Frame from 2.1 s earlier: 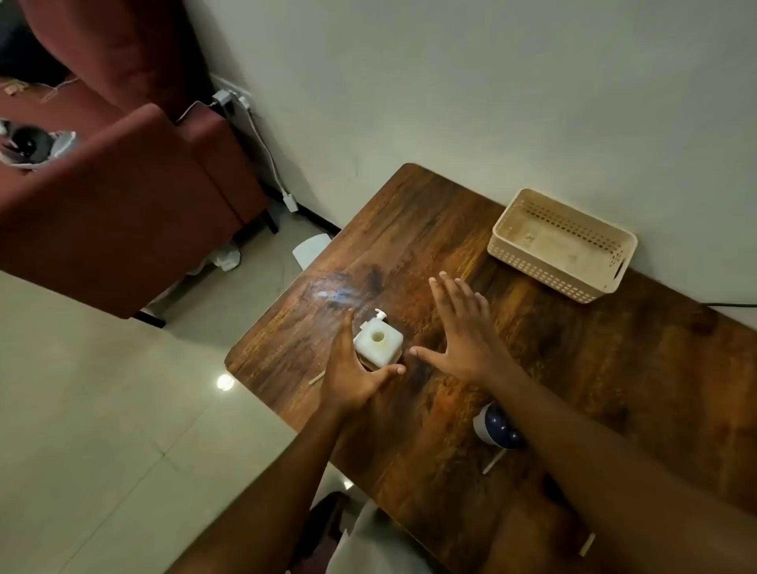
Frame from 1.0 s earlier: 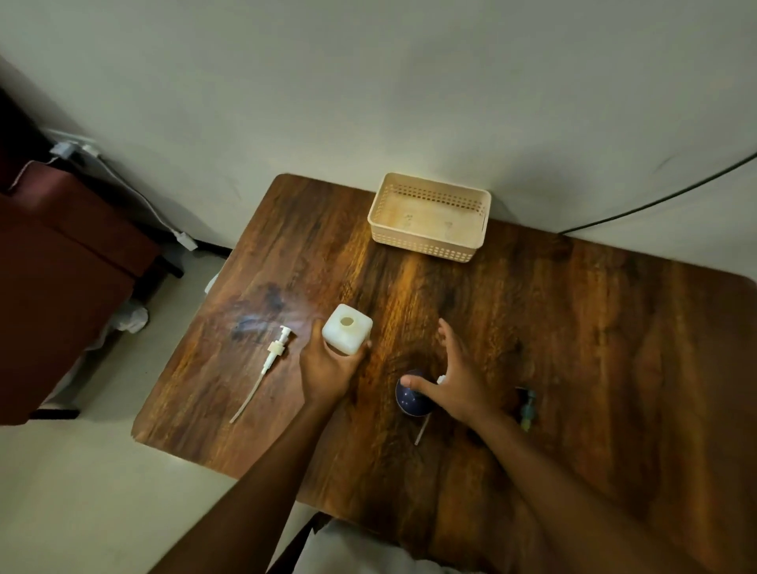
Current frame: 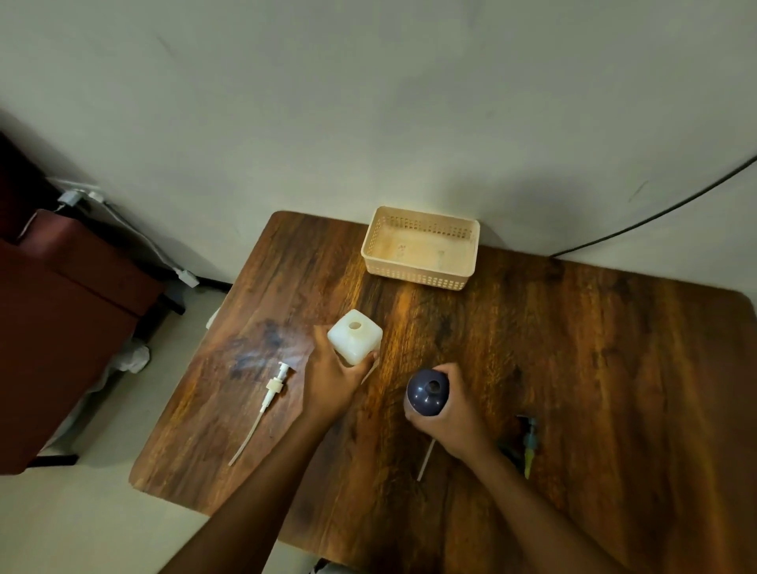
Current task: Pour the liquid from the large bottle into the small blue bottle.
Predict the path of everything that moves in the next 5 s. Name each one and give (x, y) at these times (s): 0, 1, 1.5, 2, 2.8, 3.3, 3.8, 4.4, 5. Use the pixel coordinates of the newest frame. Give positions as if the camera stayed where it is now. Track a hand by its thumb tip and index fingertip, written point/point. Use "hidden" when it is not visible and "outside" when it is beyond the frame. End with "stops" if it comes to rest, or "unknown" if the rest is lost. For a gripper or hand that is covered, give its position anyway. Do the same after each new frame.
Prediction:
large translucent white soap bottle: (355, 340) (498, 28) outside outside outside outside outside outside outside
small blue bottle with patterned label: (428, 394) (604, 118) (684, 62) (722, 47) outside (748, 20) outside outside outside
left hand: (375, 354)/(338, 330) (528, 0)/outside outside outside outside outside outside outside outside
right hand: (402, 414)/(430, 371) (583, 100)/(642, 17) (680, 16)/outside outside outside outside outside outside outside

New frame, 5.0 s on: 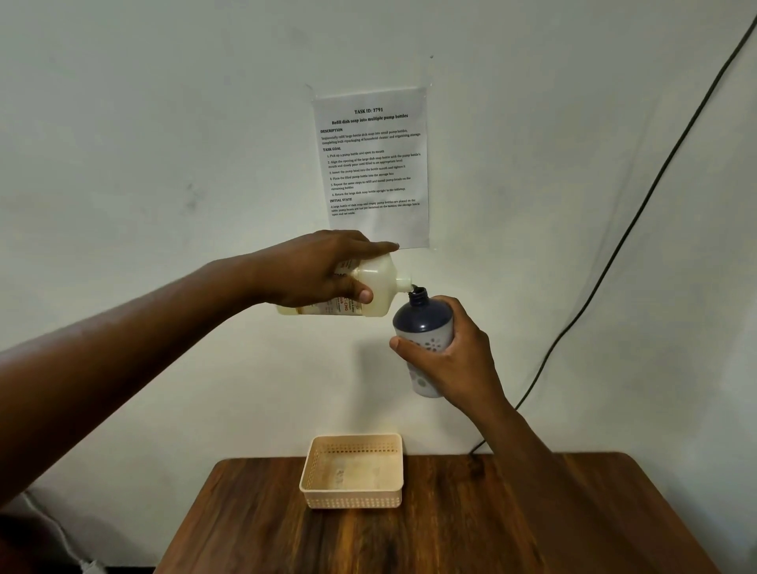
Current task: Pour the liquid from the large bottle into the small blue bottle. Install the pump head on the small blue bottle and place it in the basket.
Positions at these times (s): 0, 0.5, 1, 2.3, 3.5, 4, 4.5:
large translucent white soap bottle: (344, 289) (344, 288) (344, 287) (342, 283) (319, 325) (256, 426) (209, 564)
small blue bottle with patterned label: (423, 341) (425, 341) (423, 342) (422, 341) (394, 338) (321, 417) (272, 499)
left hand: (371, 291)/(394, 240) (372, 291)/(395, 240) (371, 292)/(396, 242) (372, 289)/(396, 241) (324, 315)/(326, 280) (253, 426)/(249, 389) outside/(202, 526)
right hand: (398, 336)/(430, 299) (399, 336)/(430, 298) (398, 337)/(429, 300) (397, 335)/(427, 299) (364, 336)/(396, 298) (288, 429)/(322, 375) (236, 525)/(273, 452)

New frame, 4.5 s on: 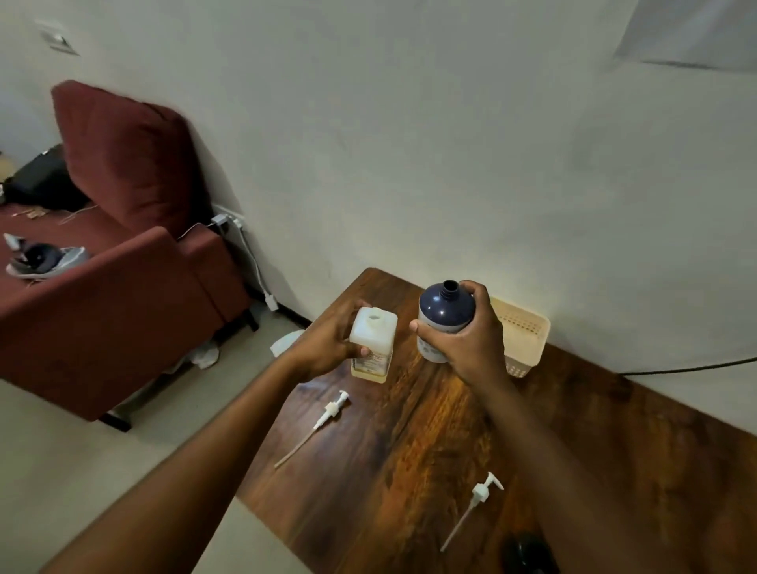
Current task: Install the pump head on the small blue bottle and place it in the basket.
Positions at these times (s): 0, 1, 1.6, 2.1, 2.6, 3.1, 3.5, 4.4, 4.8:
large translucent white soap bottle: (373, 343) (352, 408) (360, 406) stops
small blue bottle with patterned label: (444, 321) (405, 355) (493, 370) (586, 423) (576, 433) (547, 384) (505, 312) (479, 267) (497, 257)
white pump head with straight tube: (475, 501) (475, 501) (475, 501) (475, 501) (465, 526) (451, 401) (455, 247) (518, 119) (531, 155)
left hand: (362, 354)/(371, 313) (349, 423)/(348, 393) (433, 396)/(421, 358) (493, 475)/(490, 448) (486, 491)/(488, 482) (461, 386)/(462, 378) (468, 231)/(464, 207) (534, 99)/(531, 57) (532, 157)/(531, 117)
right hand: (408, 326)/(455, 281) (376, 365)/(410, 325) (462, 374)/(507, 338) (547, 418)/(607, 392) (539, 432)/(591, 403) (512, 383)/(560, 353) (473, 311)/(516, 280) (448, 255)/(488, 221) (466, 239)/(511, 211)

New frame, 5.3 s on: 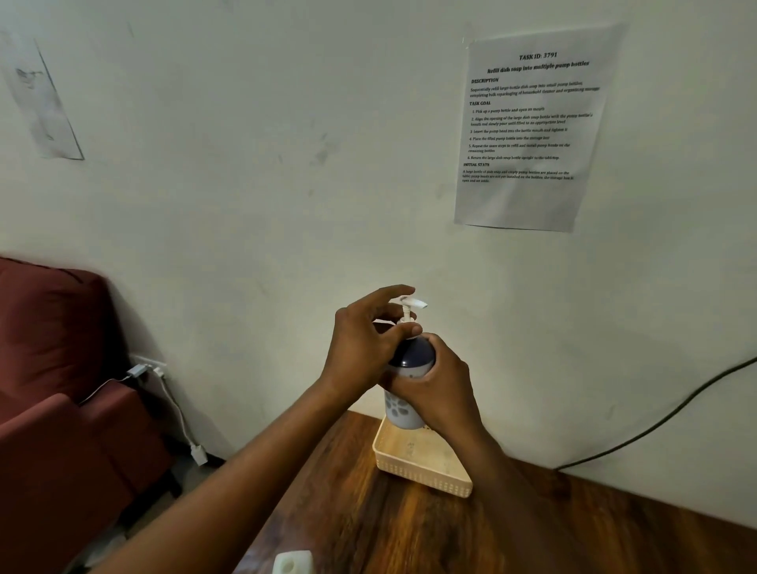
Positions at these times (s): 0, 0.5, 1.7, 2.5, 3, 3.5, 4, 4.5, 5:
small blue bottle with patterned label: (408, 381) (413, 378) (431, 377) (436, 378) (437, 376) (420, 376) (408, 392) (400, 413) (399, 418)
white pump head with straight tube: (408, 315) (415, 313) (437, 316) (442, 310) (440, 322) (422, 344) (413, 375) (404, 401) (403, 405)
left hand: (417, 323)/(409, 287) (424, 321)/(414, 284) (433, 328)/(428, 252) (456, 336)/(443, 280) (419, 321)/(402, 277) (387, 352)/(378, 314) (384, 373)/(376, 343) (379, 394)/(371, 367) (381, 404)/(372, 378)
right hand: (380, 366)/(411, 339) (385, 364)/(417, 336) (400, 361)/(436, 331) (400, 361)/(440, 330) (405, 368)/(441, 331) (396, 377)/(424, 346) (390, 401)/(412, 373) (384, 420)/(408, 397) (383, 423)/(409, 403)

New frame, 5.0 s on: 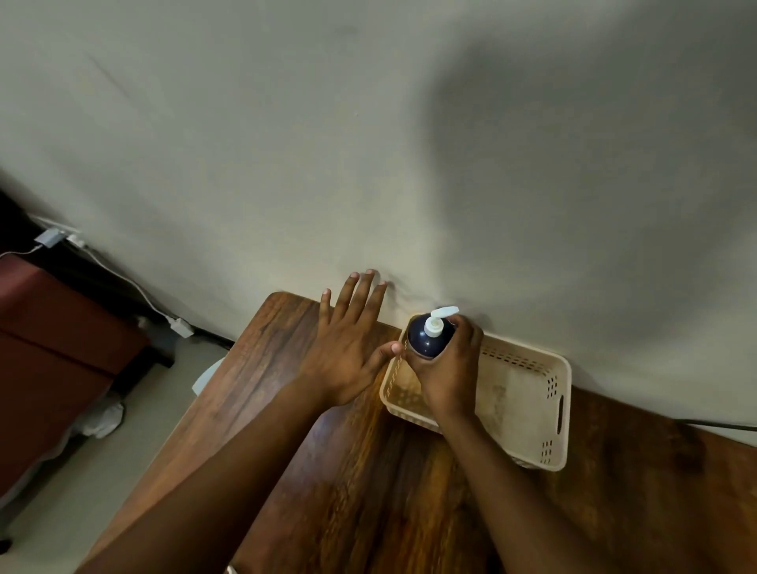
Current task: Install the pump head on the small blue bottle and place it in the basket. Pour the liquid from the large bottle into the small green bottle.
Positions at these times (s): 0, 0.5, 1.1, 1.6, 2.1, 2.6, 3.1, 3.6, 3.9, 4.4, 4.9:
left hand: (398, 338)/(381, 279) (407, 358)/(382, 280) outside/(346, 472) outside outside outside outside outside outside outside outside
right hand: (399, 351)/(448, 318) (408, 373)/(481, 315) outside/(539, 466) outside outside outside/(347, 550) outside outside outside outside outside

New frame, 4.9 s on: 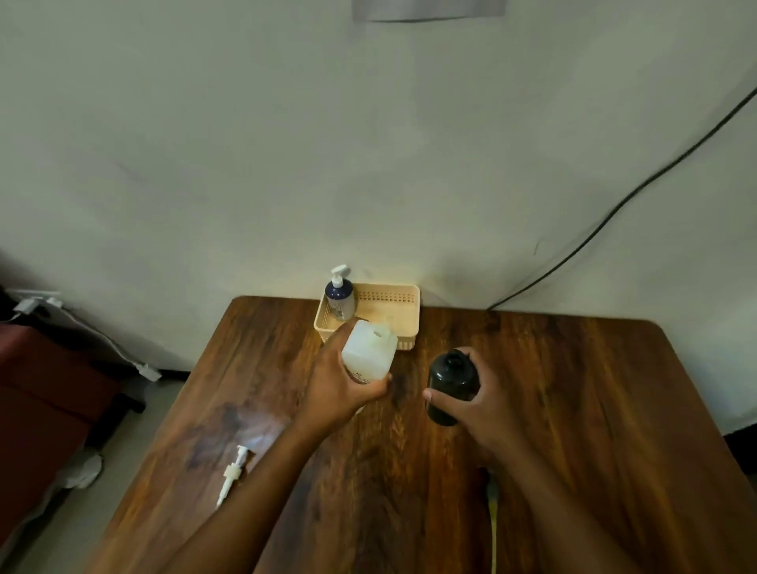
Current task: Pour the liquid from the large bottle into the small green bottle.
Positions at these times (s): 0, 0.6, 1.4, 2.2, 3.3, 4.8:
large translucent white soap bottle: (368, 353) (358, 194) (349, 143) (330, 103) (323, 67) (316, 37)
small dark green bottle: (451, 386) (439, 247) (433, 203) (435, 192) (436, 184) (431, 177)
left hand: (394, 375)/(368, 324) (375, 237)/(366, 149) (358, 191)/(364, 70) (341, 153)/(371, 16) (327, 122)/outside (316, 95)/outside
right hand: (423, 396)/(445, 355) (403, 242)/(429, 200) (388, 193)/(423, 135) (389, 177)/(431, 113) (390, 164)/(434, 101) (387, 155)/(434, 97)

